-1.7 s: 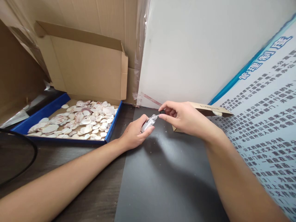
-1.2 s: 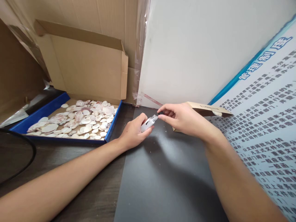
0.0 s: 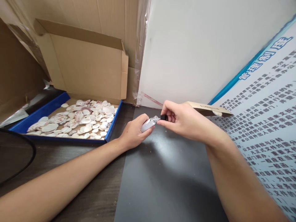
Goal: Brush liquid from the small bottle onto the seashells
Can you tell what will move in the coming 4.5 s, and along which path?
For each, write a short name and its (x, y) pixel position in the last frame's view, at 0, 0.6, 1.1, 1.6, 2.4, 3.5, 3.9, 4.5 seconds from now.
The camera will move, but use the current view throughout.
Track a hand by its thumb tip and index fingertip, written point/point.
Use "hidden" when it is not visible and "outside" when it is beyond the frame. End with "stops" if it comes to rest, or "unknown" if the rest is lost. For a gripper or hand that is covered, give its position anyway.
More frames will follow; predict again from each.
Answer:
small clear bottle: (148, 124) (150, 125) (151, 125) (150, 124) (148, 124) (147, 120) (147, 119) (148, 114)
black bottle cap with brush: (164, 118) (160, 112) (161, 111) (163, 116) (160, 113) (173, 106) (178, 107) (178, 105)
left hand: (153, 126)/(146, 127) (154, 128)/(147, 128) (154, 130)/(148, 129) (153, 127)/(147, 126) (152, 126)/(147, 125) (151, 123)/(148, 123) (150, 122)/(145, 123) (149, 118)/(145, 115)
right hand: (159, 121)/(166, 119) (162, 115)/(153, 111) (161, 114)/(155, 111) (160, 115)/(168, 124) (160, 118)/(158, 115) (170, 109)/(170, 108) (175, 111)/(177, 108) (175, 107)/(178, 108)

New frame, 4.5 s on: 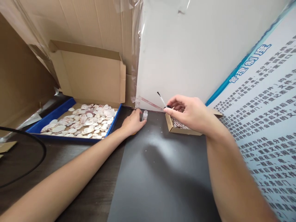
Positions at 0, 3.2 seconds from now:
black bottle cap with brush: (167, 108) (134, 125)
left hand: (145, 120)/(142, 117) (139, 128)/(134, 134)

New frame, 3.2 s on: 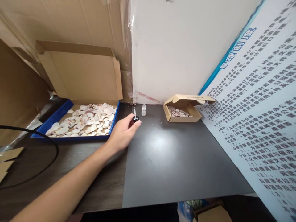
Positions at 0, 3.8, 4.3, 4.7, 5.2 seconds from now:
black bottle cap with brush: (136, 118) (139, 122) (144, 129) (146, 129) (156, 129)
left hand: (140, 120)/(136, 126) (143, 125)/(137, 132) (146, 133)/(141, 137) (146, 134)/(143, 137) (136, 134)/(144, 136)

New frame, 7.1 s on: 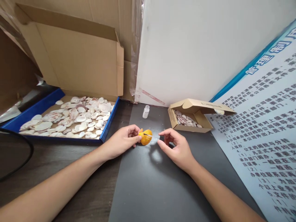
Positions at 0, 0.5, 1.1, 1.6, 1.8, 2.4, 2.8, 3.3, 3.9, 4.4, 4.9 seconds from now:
black bottle cap with brush: (160, 138) (163, 140) (161, 142) (160, 142) (163, 140) (159, 145) (162, 140) (160, 143) stops
left hand: (145, 137)/(142, 136) (144, 140)/(140, 142) (145, 139)/(140, 141) (144, 137)/(139, 140) (144, 138)/(137, 139) (143, 142)/(137, 143) stops
right hand: (159, 142)/(159, 138) (160, 143)/(160, 137) (161, 145)/(157, 140) (159, 145)/(157, 140) (161, 144)/(160, 138) (157, 149)/(154, 144) (160, 145)/(157, 141) (159, 147)/(156, 143) (159, 148)/(156, 146) (160, 149)/(157, 144) (161, 147)/(159, 142)

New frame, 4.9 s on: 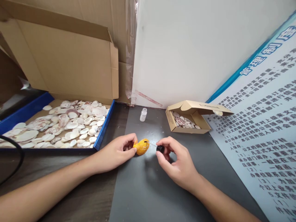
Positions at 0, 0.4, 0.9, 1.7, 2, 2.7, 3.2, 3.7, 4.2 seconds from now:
orange scallop shell: (142, 147) (142, 146) (143, 145) (140, 142) (140, 143) (139, 146) (138, 144) (139, 143) (140, 141)
right hand: (160, 153)/(158, 147) (161, 152)/(159, 147) (160, 155)/(159, 149) (157, 151)/(155, 147) (157, 150)/(155, 146) (156, 155)/(153, 151) (155, 151)/(153, 147) (156, 151)/(155, 145) (156, 151)/(155, 144)

